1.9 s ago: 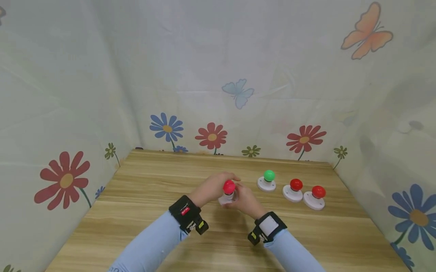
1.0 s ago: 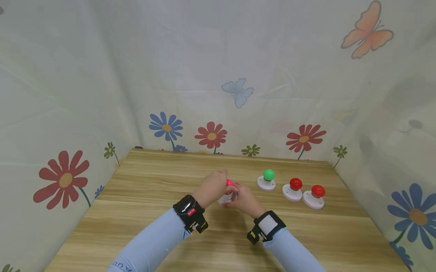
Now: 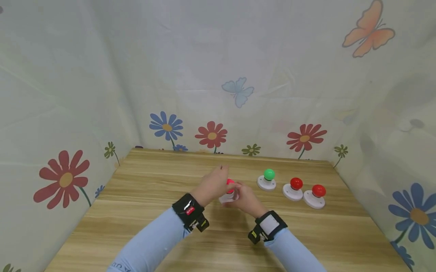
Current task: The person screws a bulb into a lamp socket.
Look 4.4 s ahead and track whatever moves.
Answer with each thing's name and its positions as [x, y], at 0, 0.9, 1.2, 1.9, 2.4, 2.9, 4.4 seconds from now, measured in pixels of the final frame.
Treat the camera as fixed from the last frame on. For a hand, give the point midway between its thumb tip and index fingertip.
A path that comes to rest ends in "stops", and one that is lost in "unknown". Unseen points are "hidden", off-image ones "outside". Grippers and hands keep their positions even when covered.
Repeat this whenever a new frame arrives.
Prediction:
left hand: [237, 178] [235, 184] [236, 186] [234, 184] [236, 185] [235, 187] [236, 184]

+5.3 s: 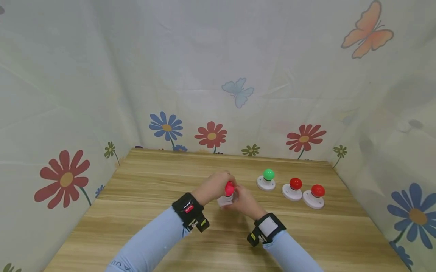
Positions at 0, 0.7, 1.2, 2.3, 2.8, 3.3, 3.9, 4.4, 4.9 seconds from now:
pink light bulb: [230, 187] [229, 186] [230, 186] [231, 188] [229, 187] [227, 188] [250, 151] [242, 171] [242, 171]
white lamp socket: [225, 200] [226, 199] [225, 200] [228, 198] [228, 198] [226, 199] [244, 155] [238, 178] [239, 181]
left hand: [235, 186] [233, 186] [236, 184] [234, 187] [206, 142] [191, 183] [193, 183] [186, 187] [189, 187]
right hand: [226, 195] [226, 195] [225, 194] [227, 193] [229, 194] [227, 195] [245, 156] [241, 176] [244, 165]

